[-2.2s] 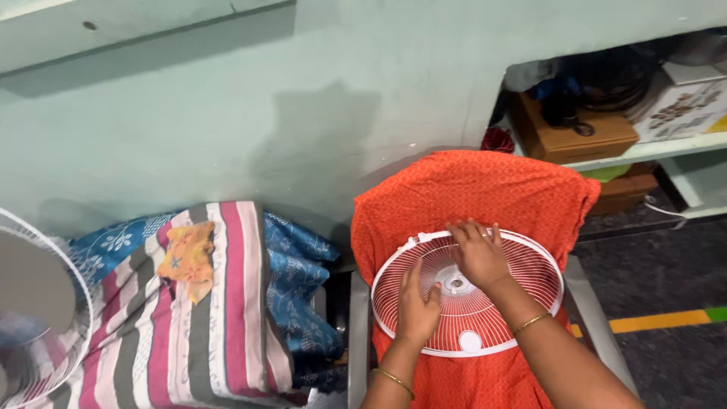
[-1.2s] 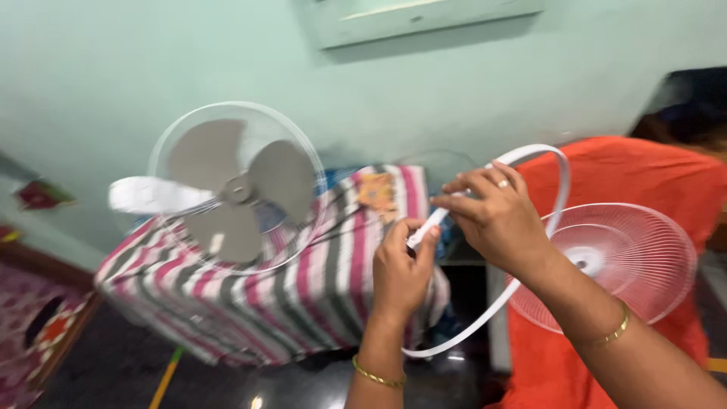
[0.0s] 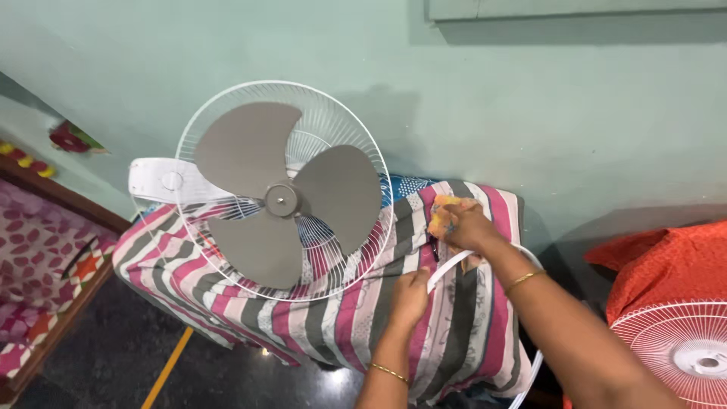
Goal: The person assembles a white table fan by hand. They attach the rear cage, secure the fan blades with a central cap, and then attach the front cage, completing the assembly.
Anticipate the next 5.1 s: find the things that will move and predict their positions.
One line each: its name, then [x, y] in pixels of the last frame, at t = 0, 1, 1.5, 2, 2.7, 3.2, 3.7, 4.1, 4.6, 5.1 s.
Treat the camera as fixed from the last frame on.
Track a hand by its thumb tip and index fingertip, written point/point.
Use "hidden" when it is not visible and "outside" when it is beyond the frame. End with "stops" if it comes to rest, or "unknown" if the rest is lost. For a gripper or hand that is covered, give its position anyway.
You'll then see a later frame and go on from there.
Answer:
white plastic fan rim ring: [471, 327] [702, 362] outside outside [666, 406] outside outside outside outside [413, 195]
orange patterned cleaning cloth: [448, 218] [525, 302] [554, 302] [616, 304] outside [534, 247] [564, 222] [584, 206] [605, 190] [544, 294]
left hand: [426, 269]/[430, 288] [500, 289]/[515, 324] [498, 283]/[527, 320] [468, 248]/[495, 313] [398, 203]/[428, 255] [423, 229]/[442, 253] [465, 223]/[468, 244] [457, 220]/[460, 266] [461, 231]/[432, 276] [326, 196]/[347, 193]
right hand: [450, 240]/[447, 208] [540, 274]/[563, 270] [551, 274]/[603, 282] [646, 246]/[696, 268] outside [489, 196]/[577, 198] [480, 194]/[526, 209] [473, 194]/[501, 203] [600, 191]/[652, 152] [548, 249]/[559, 240]

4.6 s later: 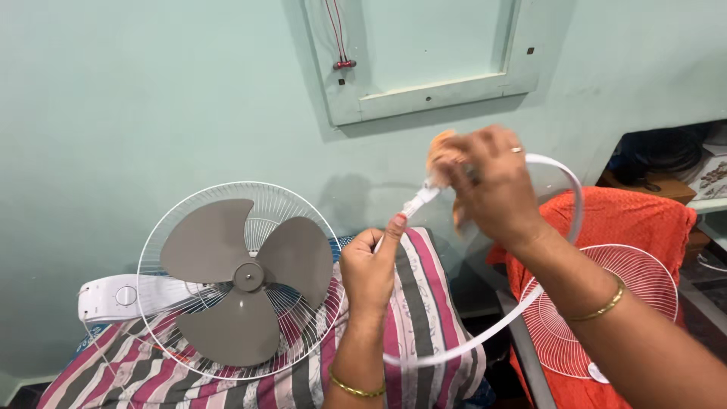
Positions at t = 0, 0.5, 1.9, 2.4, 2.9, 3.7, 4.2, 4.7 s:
white plastic fan rim ring: [475, 259] [365, 209] [440, 212] [605, 285] [611, 319] [585, 302] stops
orange patterned cleaning cloth: [446, 165] [460, 259] [477, 276] [626, 262] [653, 319] [630, 316] [616, 314] [660, 246]
round white blade cap: [598, 373] [598, 373] [598, 373] [598, 373] [598, 373] [572, 369] [581, 330] [597, 260]
left hand: [397, 219]/[391, 259] [300, 239]/[313, 235] [366, 256]/[360, 242] [571, 257]/[566, 244] [605, 298]/[604, 282] [593, 348]/[593, 318] [583, 312]/[582, 309] [578, 270]/[578, 258]
right hand: [447, 169]/[458, 148] [449, 231]/[453, 224] [485, 251]/[499, 247] [636, 219]/[626, 217] [634, 291]/[632, 296] [572, 382]/[564, 365] [602, 307]/[607, 288] [686, 233]/[680, 224]

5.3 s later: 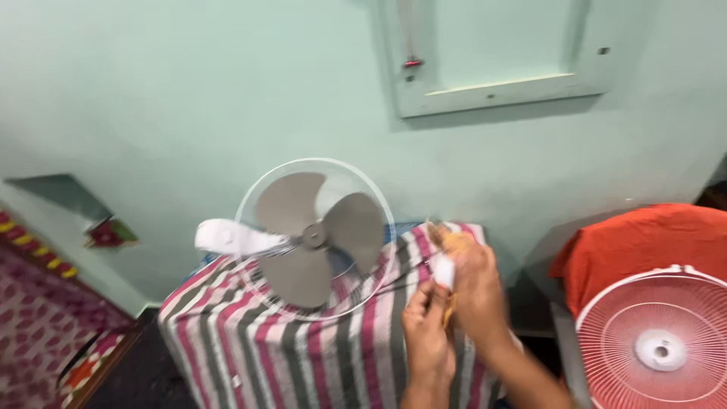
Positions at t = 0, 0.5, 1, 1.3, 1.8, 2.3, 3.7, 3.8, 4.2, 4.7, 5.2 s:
orange patterned cleaning cloth: [451, 244] [347, 278] [337, 210] [330, 206] [337, 201] [345, 188] [437, 285] [425, 277] stops
round white blade cap: [443, 273] [383, 256] [335, 244] [336, 235] [330, 219] [331, 214] [419, 259] [413, 251] [359, 236] [336, 226] [344, 243]
left hand: [440, 287]/[450, 282] [342, 285]/[358, 279] [321, 244]/[335, 215] [310, 222]/[337, 212] [311, 207]/[339, 201] [304, 195]/[341, 191] [409, 247]/[417, 251] [401, 241]/[410, 247] [368, 235]/[364, 244] [333, 249]/[326, 225] [337, 249]/[334, 232]
right hand: [453, 259]/[458, 244] [353, 298]/[364, 281] [348, 228]/[349, 216] [335, 231]/[333, 222] [347, 225]/[336, 214] [352, 209]/[348, 200] [436, 274]/[445, 255] [429, 256]/[435, 239] [360, 252]/[362, 221] [356, 225]/[353, 215] [345, 250]/[354, 237]

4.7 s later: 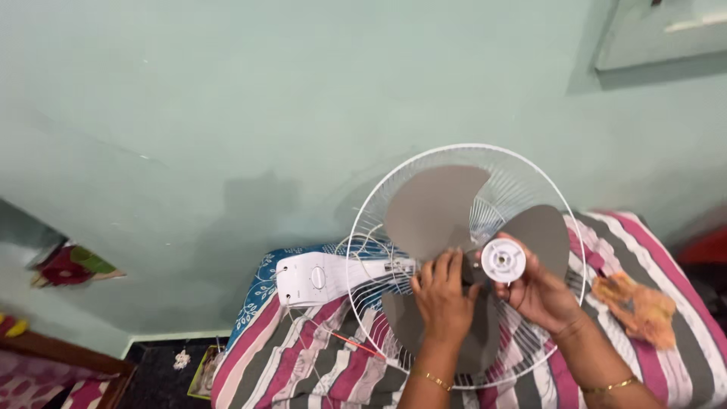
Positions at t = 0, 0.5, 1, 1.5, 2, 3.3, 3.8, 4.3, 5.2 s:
round white blade cap: [503, 260] [511, 282] [503, 265] [492, 251] [488, 244] [483, 255] [471, 253] stops
left hand: [480, 287]/[459, 254] [480, 284]/[473, 261] [486, 292]/[468, 263] [478, 276]/[456, 249] [475, 276]/[453, 249] [462, 272]/[462, 238] [465, 272]/[456, 233] [468, 273]/[450, 227] [459, 274]/[451, 229]
right hand: [534, 255]/[500, 234] [502, 288]/[503, 264] [485, 278]/[485, 256] [479, 263]/[476, 244] [473, 259]/[472, 243] [481, 272]/[481, 240] [468, 271]/[467, 241] [458, 252]/[492, 249] [488, 272]/[475, 247]

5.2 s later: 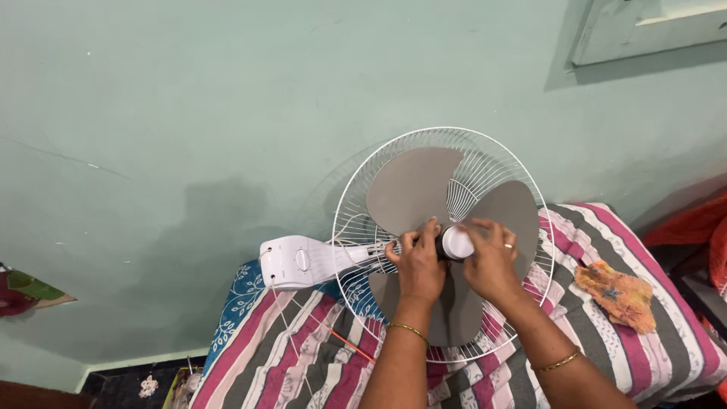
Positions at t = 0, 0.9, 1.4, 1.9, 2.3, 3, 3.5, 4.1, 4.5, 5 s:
left hand: [444, 265]/[433, 220] [445, 265]/[433, 223] [446, 264]/[434, 225] [443, 267]/[432, 232] [435, 253]/[433, 229] [428, 254]/[436, 226] [432, 248]/[437, 226] [428, 254]/[434, 227] stops
right hand: [472, 261]/[458, 237] [486, 250]/[480, 226] [445, 252]/[476, 243] [453, 259]/[466, 222] [435, 238]/[467, 231] [437, 239]/[447, 229] [442, 235]/[455, 231] [441, 227]/[445, 231] [436, 236]/[440, 238] [440, 240]/[463, 225]

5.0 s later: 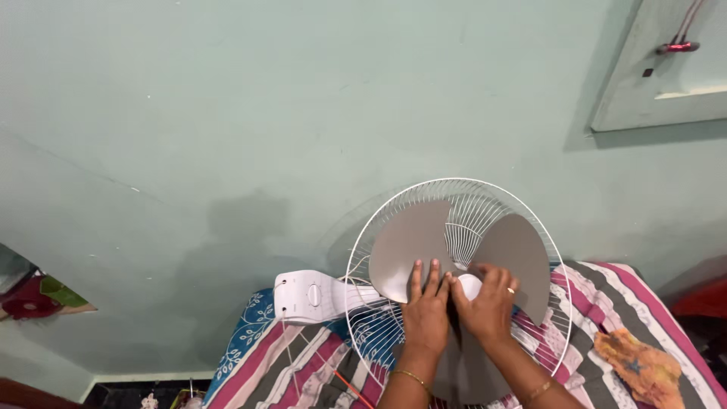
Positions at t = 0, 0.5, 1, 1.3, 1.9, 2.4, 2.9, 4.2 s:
left hand: [440, 297]/[448, 270] [444, 299]/[450, 270] [451, 309]/[449, 274] [444, 311]/[443, 273] outside/[645, 370] outside outside outside
right hand: [454, 283]/[478, 270] [452, 301]/[477, 280] [455, 309]/[473, 280] [454, 316]/[476, 273] outside/[715, 393] outside outside outside

